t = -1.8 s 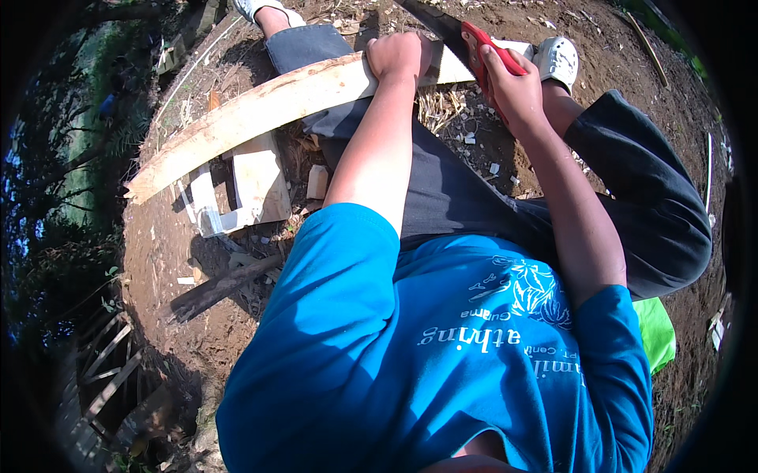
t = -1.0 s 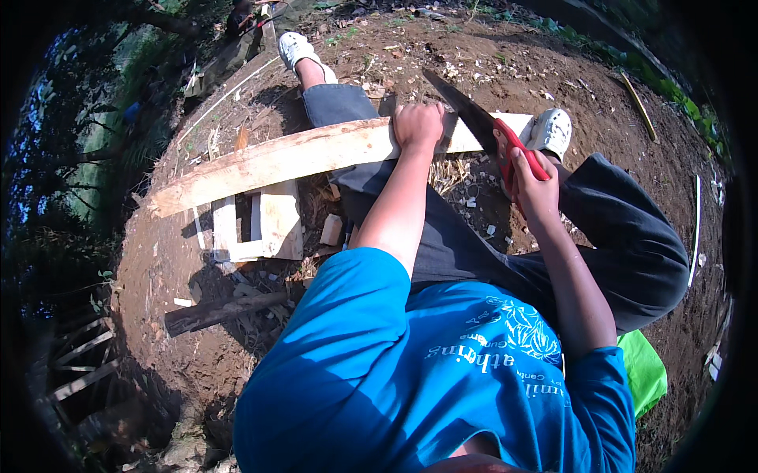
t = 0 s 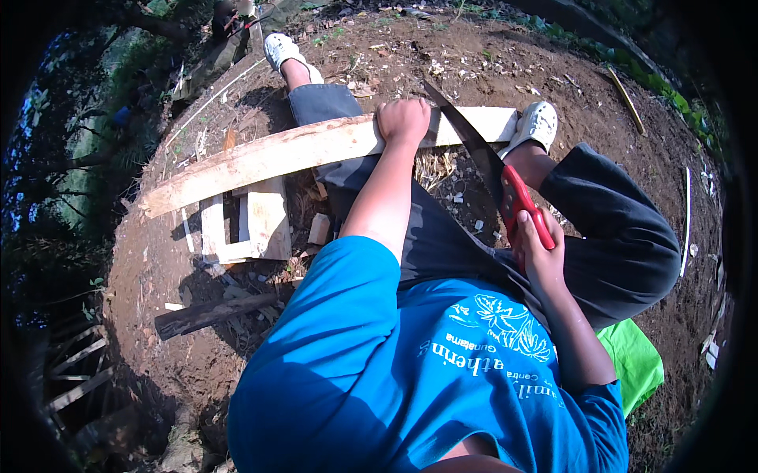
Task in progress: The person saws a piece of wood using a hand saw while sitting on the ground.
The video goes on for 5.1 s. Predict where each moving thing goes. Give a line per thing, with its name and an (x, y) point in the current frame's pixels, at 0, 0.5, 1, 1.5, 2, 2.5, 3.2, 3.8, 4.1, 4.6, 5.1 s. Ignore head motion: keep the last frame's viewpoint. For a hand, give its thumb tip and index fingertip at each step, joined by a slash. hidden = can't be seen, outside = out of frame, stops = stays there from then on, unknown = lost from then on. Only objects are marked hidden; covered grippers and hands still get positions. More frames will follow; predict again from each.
red-handled hand saw: (503, 181) (464, 117) (505, 172) (461, 96) (467, 120) (480, 119) (467, 118) (513, 155) (474, 120) (475, 134) (478, 120)
left hand: (422, 102)/(412, 119) (419, 103)/(412, 113) (423, 99)/(413, 113) (425, 105)/(418, 113) (416, 100)/(413, 105) (434, 108)/(424, 102) (416, 113)/(415, 105) (443, 114)/(429, 113) (447, 117)/(429, 115) (439, 119)/(423, 112) (433, 114)/(420, 109)
right hand: (520, 212)/(518, 226) (474, 136)/(478, 152) (518, 211)/(521, 230) (464, 91)/(456, 86) (463, 136)/(471, 152) (479, 134)/(481, 145) (468, 155)/(472, 159) (529, 189)/(528, 205) (481, 89)/(471, 83) (466, 140)/(465, 141) (465, 117)/(464, 121)

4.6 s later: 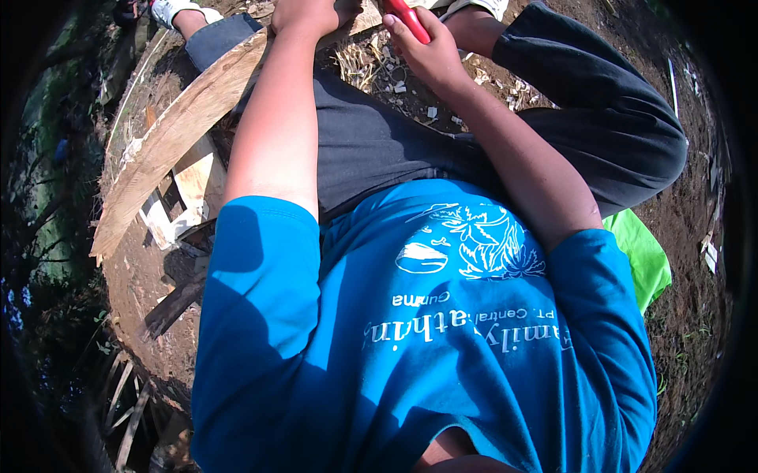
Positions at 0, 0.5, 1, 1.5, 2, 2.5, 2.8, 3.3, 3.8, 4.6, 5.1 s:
red-handled hand saw: (399, 11) outside (457, 31) (430, 21) (408, 14) (409, 15) (387, 8) (474, 55) (444, 25) outside (503, 49)
left hand: (350, 6)/(331, 5) (344, 4)/(329, 4) (350, 6)/(329, 8) (348, 8)/(330, 12) (342, 3)/(326, 5) (352, 5)/(334, 9) (353, 6)/(336, 12) (337, 1)/(324, 2) outside/(336, 6) (334, 6)/(328, 2) outside/(333, 6)
right hand: (387, 19)/(389, 21) outside (487, 71)/(489, 90) outside (420, 58)/(421, 63) outside outside (499, 93)/(496, 102) outside outside (543, 91)/(541, 101)

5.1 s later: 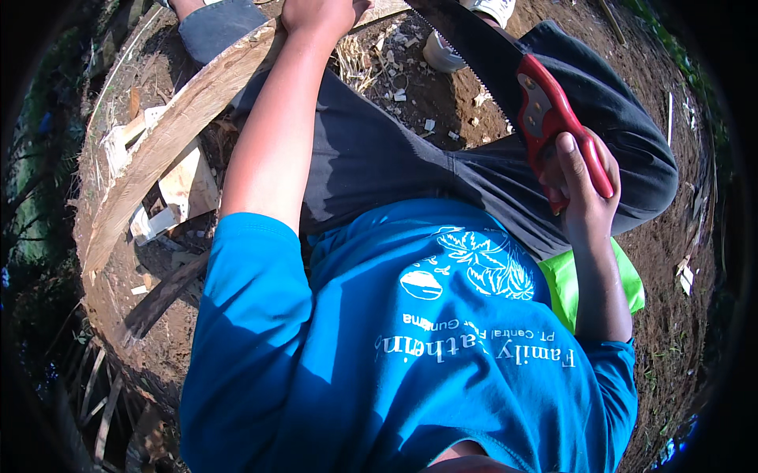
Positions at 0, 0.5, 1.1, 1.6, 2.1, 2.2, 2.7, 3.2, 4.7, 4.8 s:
red-handled hand saw: (526, 83) (405, 5) (504, 72) (452, 29) (412, 4) outside (425, 1) (440, 3) (533, 73) (558, 90)
left hand: outside/(345, 2) (361, 0)/(344, 6) outside outside/(338, 1) outside outside outside outside outside outside
right hand: (559, 135)/(553, 140) outside (531, 121)/(521, 125) outside (401, 17)/(406, 22) (404, 12)/(408, 18) outside/(417, 12) (450, 15)/(449, 32) (558, 143)/(553, 118) (565, 122)/(552, 113)

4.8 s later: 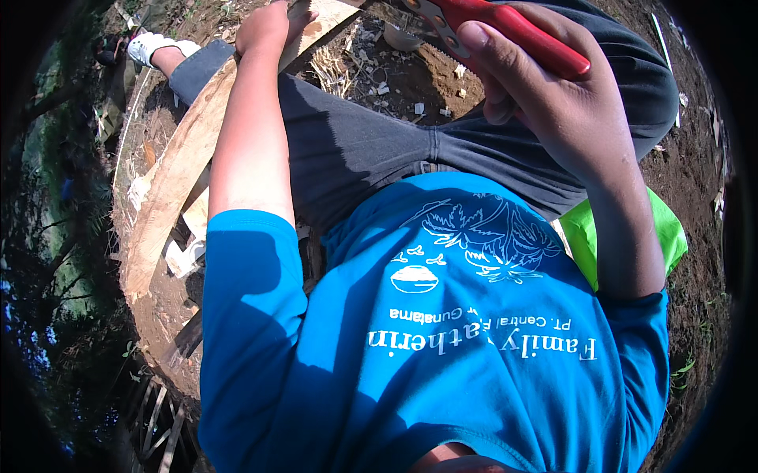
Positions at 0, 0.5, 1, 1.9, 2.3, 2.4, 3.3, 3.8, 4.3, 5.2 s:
red-handled hand saw: (456, 14) (485, 19) outside outside (366, 2) (364, 4) outside outside outside outside
long wooden plank: (207, 118) (204, 114) (211, 118) (210, 125) (215, 124) (213, 123) (230, 107) (230, 110) (227, 119) (240, 125)
left hand: (281, 9)/(272, 10) (303, 14)/(278, 8) (300, 17)/(283, 17) (311, 12)/(293, 17) (318, 8)/(301, 14) (315, 5)/(300, 13) (301, 36)/(305, 28) (299, 41)/(303, 35) (300, 45)/(304, 38) (319, 39)/(324, 41)
right hand: (467, 38)/(473, 41) (541, 55)/(515, 38) outside outside outside outside outside/(373, 14) outside/(369, 17) (370, 15)/(381, 34) outside

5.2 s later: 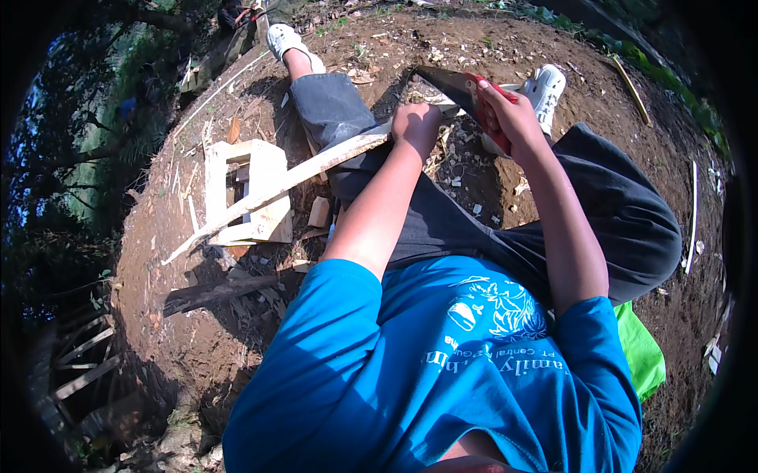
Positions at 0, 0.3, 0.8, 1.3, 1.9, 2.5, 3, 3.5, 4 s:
red-handled hand saw: (469, 92) (482, 114) (468, 110) (488, 99) (498, 99) (467, 101) (458, 106) (476, 130) (455, 107)
long wooden plank: (332, 157) (338, 156) (322, 136) (332, 142) (355, 119) (311, 127) (317, 128) (324, 131) (323, 131)
left hand: (424, 121)/(426, 123) (433, 138)/(417, 104) (412, 129)/(408, 96) (404, 129)/(408, 97) (405, 100)/(397, 109) (410, 94)/(394, 91) (408, 88)/(396, 93) stops
right hand: (480, 83)/(484, 104) (494, 132)/(493, 151) (475, 138)/(474, 151) (496, 124)/(494, 143) (508, 136)/(504, 154) (468, 133)/(467, 150) (463, 140)/(465, 155) (484, 162)/(482, 181) (460, 139)/(464, 154)

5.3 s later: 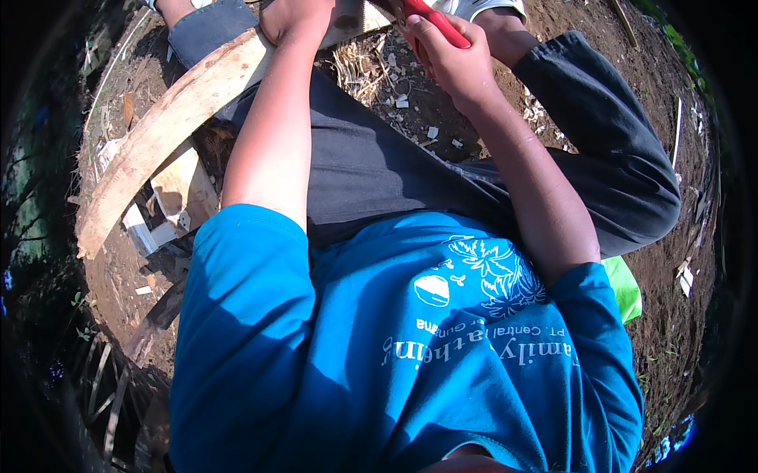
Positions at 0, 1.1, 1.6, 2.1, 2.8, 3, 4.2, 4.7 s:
red-handled hand saw: (417, 9) (432, 30) (457, 42) (407, 14) outside outside (475, 45) (469, 58)
long wooden plank: (219, 76) (217, 75) (222, 76) (223, 66) (216, 72) (222, 66) (204, 76) (194, 87)
left hand: outside/(312, 0) outside outside outside outside outside outside (327, 24)/outside
right hand: (405, 21)/(409, 38) (446, 80)/(444, 97) (463, 78)/(458, 97) outside outside/(399, 13) outside (493, 90)/(477, 96) (497, 117)/(483, 130)

